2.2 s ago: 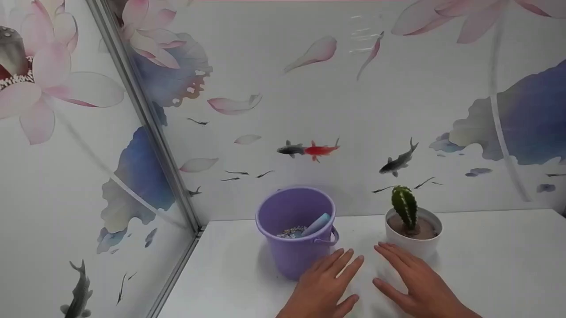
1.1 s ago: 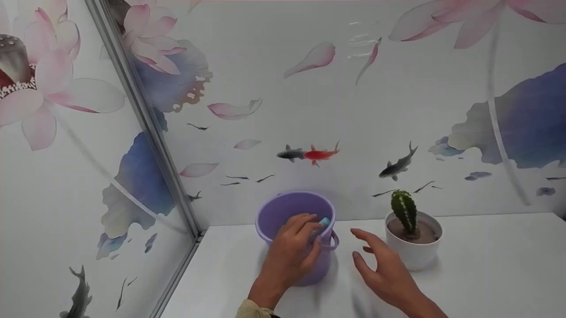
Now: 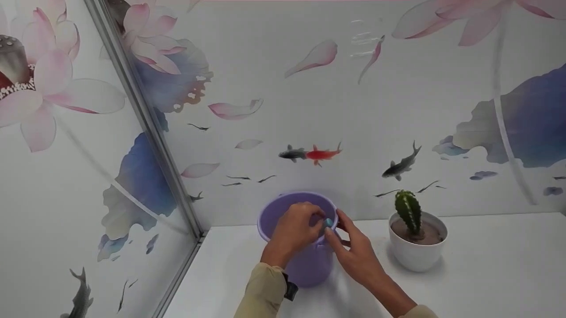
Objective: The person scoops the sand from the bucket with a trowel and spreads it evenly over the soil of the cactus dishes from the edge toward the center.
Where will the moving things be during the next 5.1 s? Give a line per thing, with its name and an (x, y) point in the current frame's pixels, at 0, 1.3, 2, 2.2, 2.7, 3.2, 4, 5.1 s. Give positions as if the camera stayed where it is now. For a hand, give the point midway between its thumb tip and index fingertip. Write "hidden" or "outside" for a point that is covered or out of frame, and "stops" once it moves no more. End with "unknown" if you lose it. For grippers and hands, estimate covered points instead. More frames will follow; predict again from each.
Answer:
light blue trowel: (325, 224) (319, 223) (287, 223) (288, 219) (287, 224) (282, 227) (284, 232) (282, 232)
left hand: (328, 220) (326, 221) (291, 208) (287, 203) (289, 209) (281, 208) (279, 223) (273, 219)

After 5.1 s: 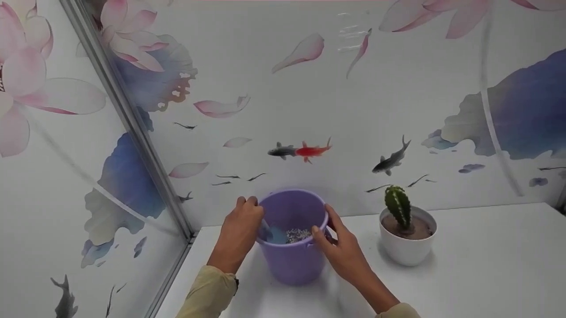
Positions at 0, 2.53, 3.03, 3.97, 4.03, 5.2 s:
light blue trowel: (271, 232) hidden (276, 239) (287, 237) (288, 236) (277, 237)

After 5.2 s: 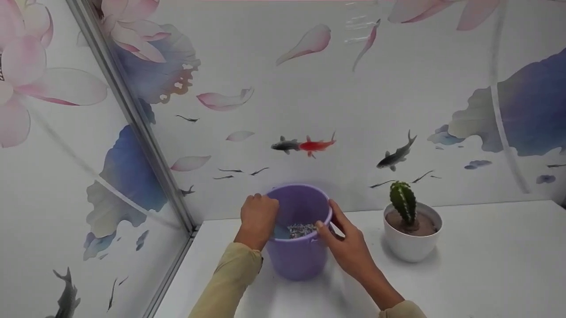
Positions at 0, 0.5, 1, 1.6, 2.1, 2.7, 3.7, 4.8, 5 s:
light blue trowel: (279, 231) (281, 234) (283, 235) (294, 231) (295, 229) (295, 226) (287, 216) stops
left hand: (272, 214) (278, 222) (282, 234) (285, 229) (287, 228) (287, 223) (278, 217) stops
right hand: (328, 211) (328, 212) (329, 212) (328, 211) (328, 211) (328, 211) (328, 211) (334, 223) (339, 231)

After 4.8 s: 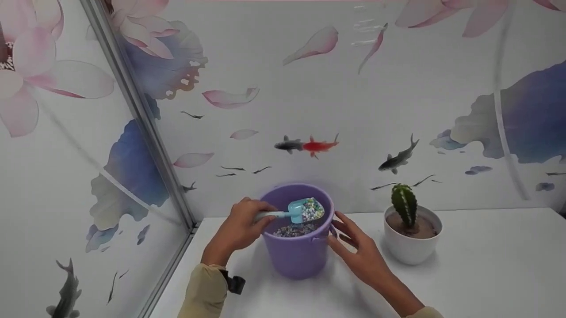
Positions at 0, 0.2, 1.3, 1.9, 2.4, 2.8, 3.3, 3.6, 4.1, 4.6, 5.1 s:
light blue trowel: (291, 213) (292, 212) (324, 218) (347, 220) (355, 219) (360, 218) (362, 217) stops
left hand: (280, 217) (282, 216) (312, 219) (335, 222) (342, 220) (348, 220) (352, 219) (353, 218) (356, 216) stops
right hand: (335, 223) (340, 231) (426, 221) stops

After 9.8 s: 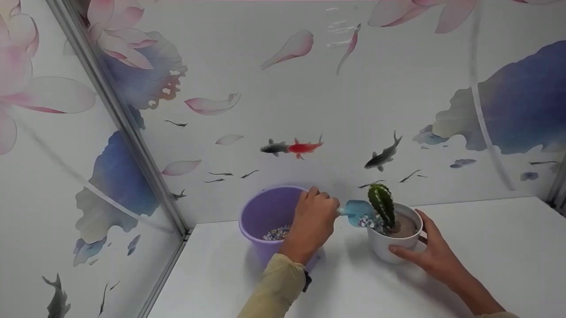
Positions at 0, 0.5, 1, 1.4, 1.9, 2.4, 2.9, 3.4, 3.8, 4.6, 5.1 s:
light blue trowel: (349, 211) (356, 212) (358, 212) (359, 213) (359, 213) (357, 213) (336, 211) (312, 210) (295, 211) (275, 216) (277, 215)
left hand: (342, 213) (347, 214) (348, 215) (348, 218) (348, 214) (347, 215) (328, 213) (301, 215) (286, 218) (266, 222) (268, 221)
right hand: (405, 226) (405, 227) (404, 227) (402, 227) (402, 227) (402, 228) (406, 231) (406, 230) (415, 213) (370, 216) (333, 210)

